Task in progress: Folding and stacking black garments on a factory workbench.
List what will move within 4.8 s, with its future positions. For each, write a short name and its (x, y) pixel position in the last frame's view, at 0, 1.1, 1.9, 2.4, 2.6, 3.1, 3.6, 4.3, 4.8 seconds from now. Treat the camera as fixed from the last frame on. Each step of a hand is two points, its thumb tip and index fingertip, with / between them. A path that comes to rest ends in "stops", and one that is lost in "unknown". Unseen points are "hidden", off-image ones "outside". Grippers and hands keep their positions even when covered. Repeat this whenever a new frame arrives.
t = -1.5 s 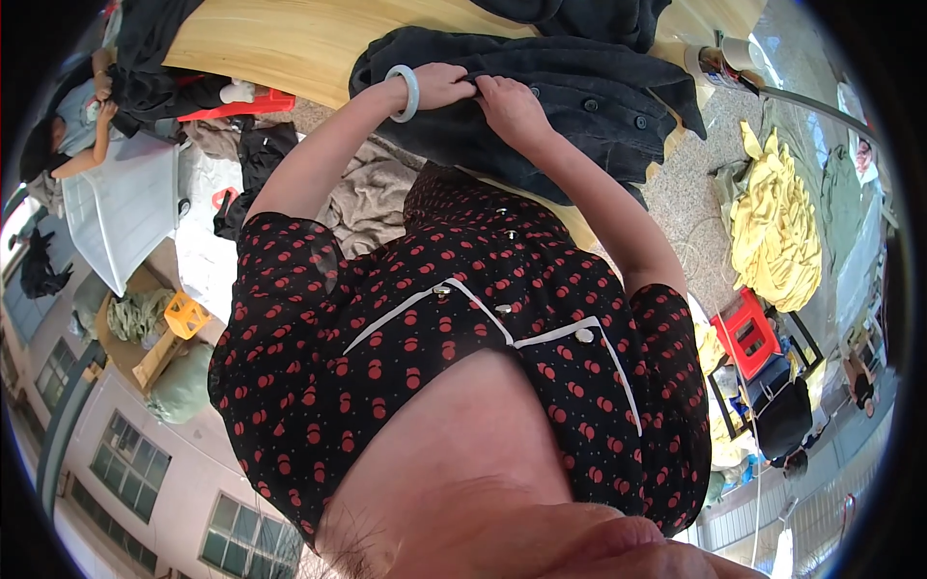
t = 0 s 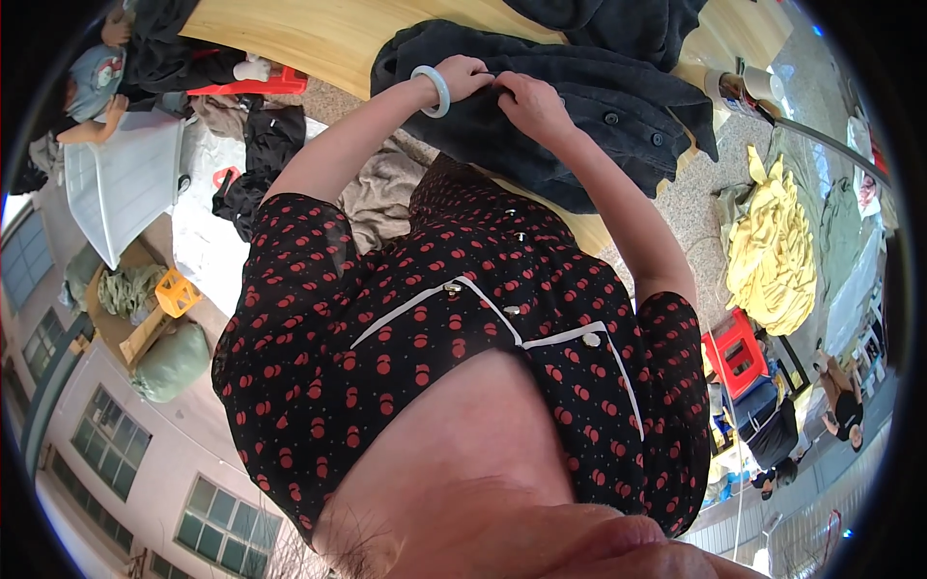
black buttoned jacket: (547, 113) (552, 99) (550, 103) (576, 105) (507, 72) (192, 270) (238, 210) stops
left hand: (491, 81)/(484, 81) (507, 105)/(496, 101) (494, 103)/(503, 70) (479, 114)/(488, 84) (350, 140)/(333, 104) (207, 217)/(193, 227) outside outside outside
right hand: (505, 94)/(502, 88) (514, 96)/(507, 86) (529, 93)/(537, 78) (585, 92)/(590, 75) (607, 71)/(611, 57) (563, 76)/(562, 68) (586, 103)/(586, 99) (580, 133)/(587, 128) (555, 52)/(554, 35)

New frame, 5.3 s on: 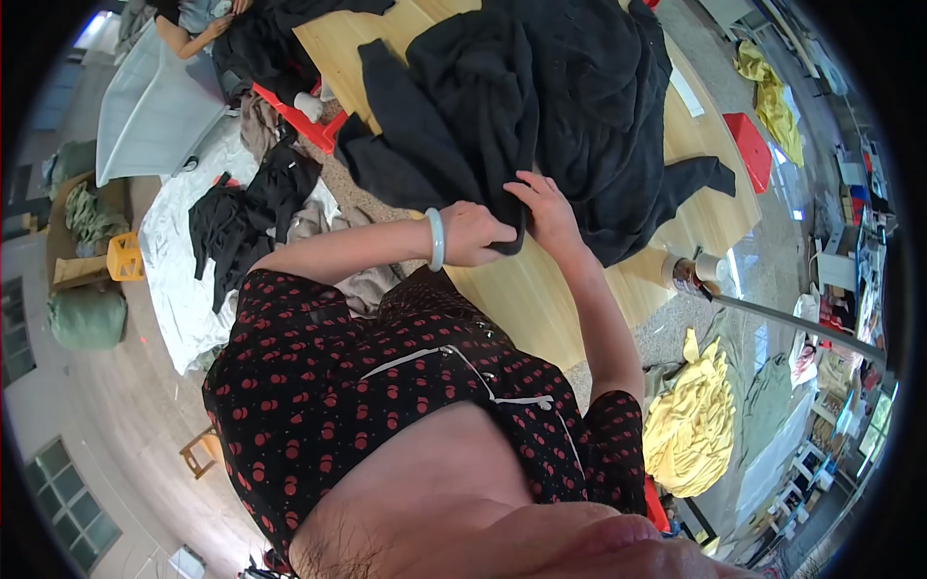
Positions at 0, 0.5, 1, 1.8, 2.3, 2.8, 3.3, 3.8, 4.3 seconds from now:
black buttoned jacket: (449, 123) (568, 311) (588, 272) (622, 382) (652, 396) (608, 311) (533, 218) (582, 231) (606, 242)
left hand: (500, 255)/(496, 242) (477, 92)/(470, 80) outside (666, 77)/(666, 68) unknown
right hand: (533, 210)/(513, 188) (687, 165)/(692, 133) (761, 197)/(763, 188) (700, 238)/(707, 239) (766, 331)/(765, 322) (728, 285)/(753, 266) (479, 309)/(482, 290) (530, 300)/(528, 296) (524, 292)/(555, 301)

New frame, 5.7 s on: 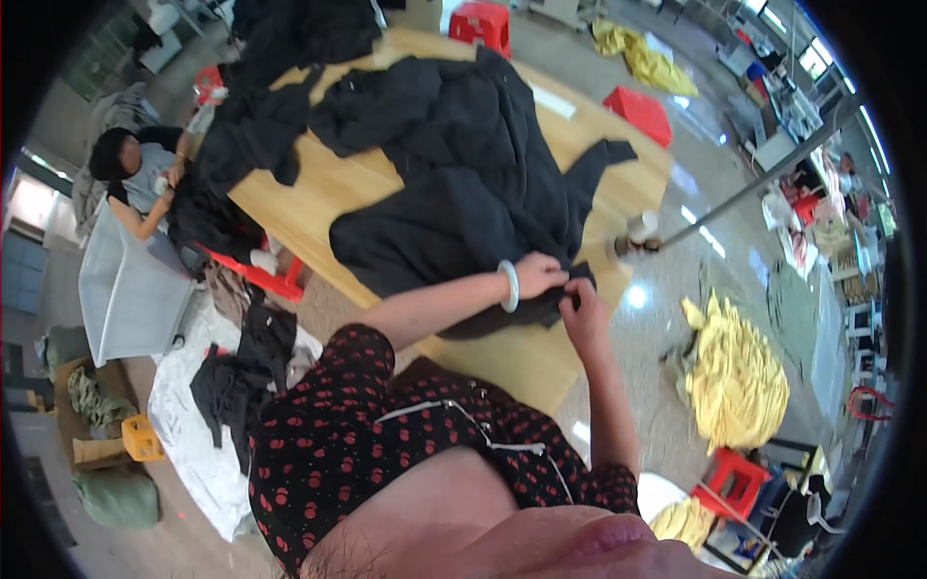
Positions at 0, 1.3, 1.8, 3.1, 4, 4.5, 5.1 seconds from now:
black buttoned jacket: (449, 246) (449, 250) (455, 254) (464, 272) (480, 271) (486, 270) (503, 285)
left hand: (565, 278)/(558, 282) (540, 305)/(532, 306) (538, 318)/(526, 306) (536, 306)/(535, 304) (461, 302)/(458, 310) (470, 261)/(472, 247) (374, 243)/(370, 232)
right hand: (568, 299)/(572, 288) (550, 315)/(547, 301) (549, 315)/(545, 303) (555, 316)/(551, 303) (643, 289)/(632, 275) (648, 301)/(642, 290) (645, 295)/(644, 286)

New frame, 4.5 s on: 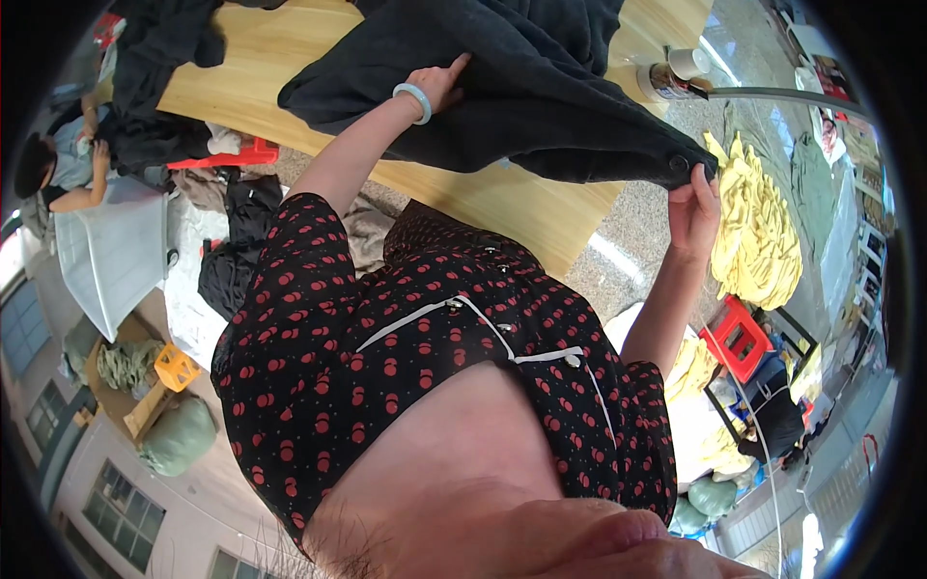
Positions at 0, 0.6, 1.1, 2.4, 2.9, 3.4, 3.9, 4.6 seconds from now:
black buttoned jacket: (485, 98) (515, 128) (474, 128) (473, 128) (470, 125) (471, 126) (468, 132) (457, 131)
left hand: (461, 85)/(463, 68) (323, 100)/(314, 87) (449, 98)/(447, 76) (543, 121)/(533, 119) (536, 133)/(529, 123) (535, 126)/(533, 121) (522, 126)/(516, 119) (477, 123)/(470, 117)
right hand: (703, 168)/(695, 151) (699, 159)/(698, 146) (597, 125)/(612, 114) (548, 139)/(552, 131) (551, 137)/(552, 133) (559, 141)/(558, 137) (558, 139)/(557, 135) (494, 142)/(491, 138)

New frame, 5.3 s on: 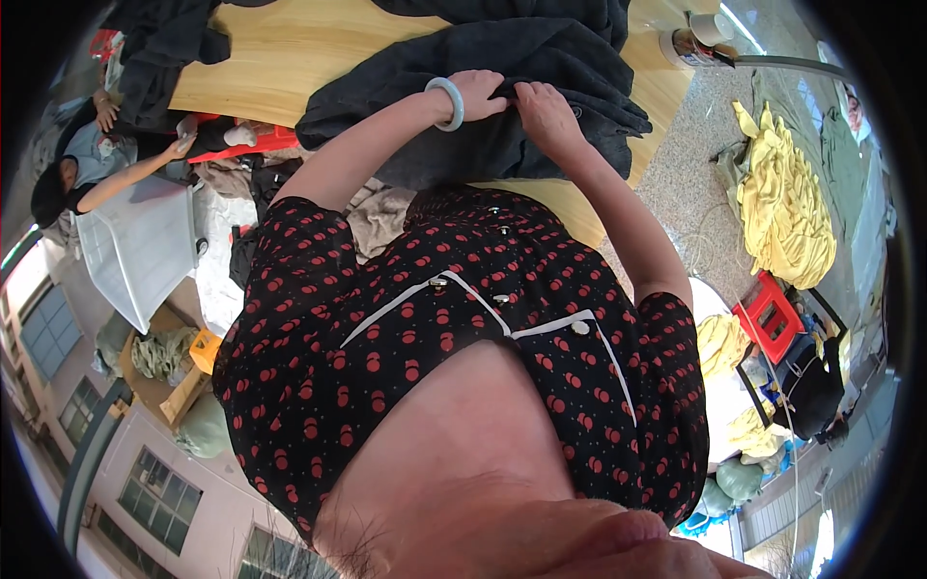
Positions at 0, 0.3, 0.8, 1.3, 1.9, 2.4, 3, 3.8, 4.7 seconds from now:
black buttoned jacket: (478, 104) (476, 102) (478, 101) (474, 101) (454, 105) (462, 106) (459, 102) (418, 142) (241, 281)
black buttoned jacket: (536, 10) (536, 10) (536, 10) (536, 10) (536, 10) (536, 10) (536, 10) (536, 10) outside
left hand: (505, 102)/(496, 88) (501, 99)/(497, 86) (512, 95)/(515, 84) (494, 82)/(486, 79) (474, 100)/(463, 88) (479, 90)/(475, 87) (486, 110)/(472, 103) (473, 140)/(471, 130) (208, 313)/(211, 308)
right hand: (521, 101)/(524, 97) (527, 102)/(526, 98) (539, 106)/(535, 94) (582, 90)/(575, 80) (489, 110)/(490, 100) (489, 104)/(486, 94) (495, 105)/(501, 106) (483, 135)/(484, 128) (522, 4)/outside

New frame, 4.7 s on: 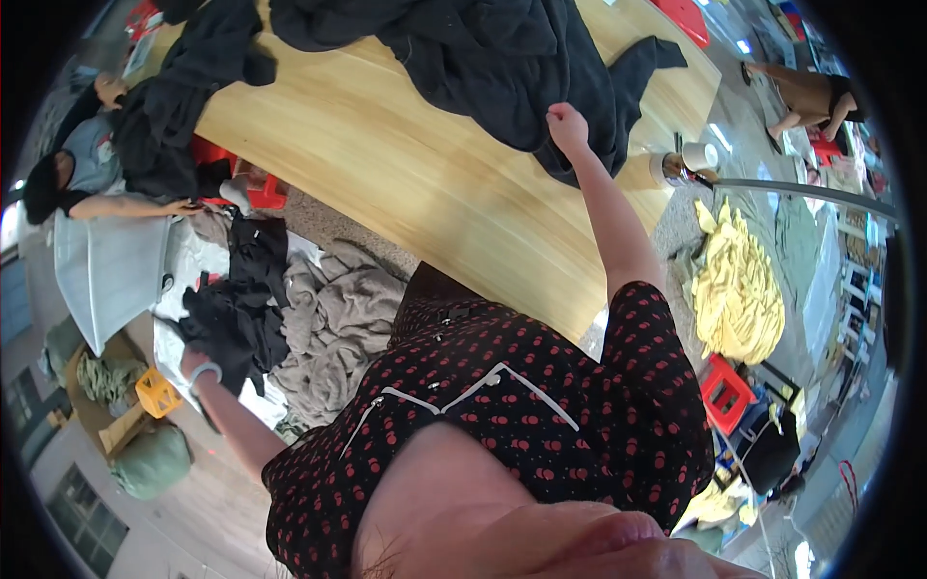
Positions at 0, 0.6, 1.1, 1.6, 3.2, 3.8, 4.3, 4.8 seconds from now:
black buttoned jacket: (229, 330) (240, 308) stops
black buttoned jacket: (521, 72) (530, 72) (533, 79) (487, 55) (593, 279) (475, 206) (491, 216) (485, 208)
left hand: (182, 350)/(186, 346) (475, 166)/(475, 179) (490, 59)/(503, 72) unknown
right hand: (550, 119)/(551, 115) (547, 167)/(552, 162) (455, 167)/(462, 150) (478, 137)/(485, 118) (389, 282)/(368, 206) (567, 191)/(586, 189) (623, 154)/(631, 157) (604, 239)/(605, 222)

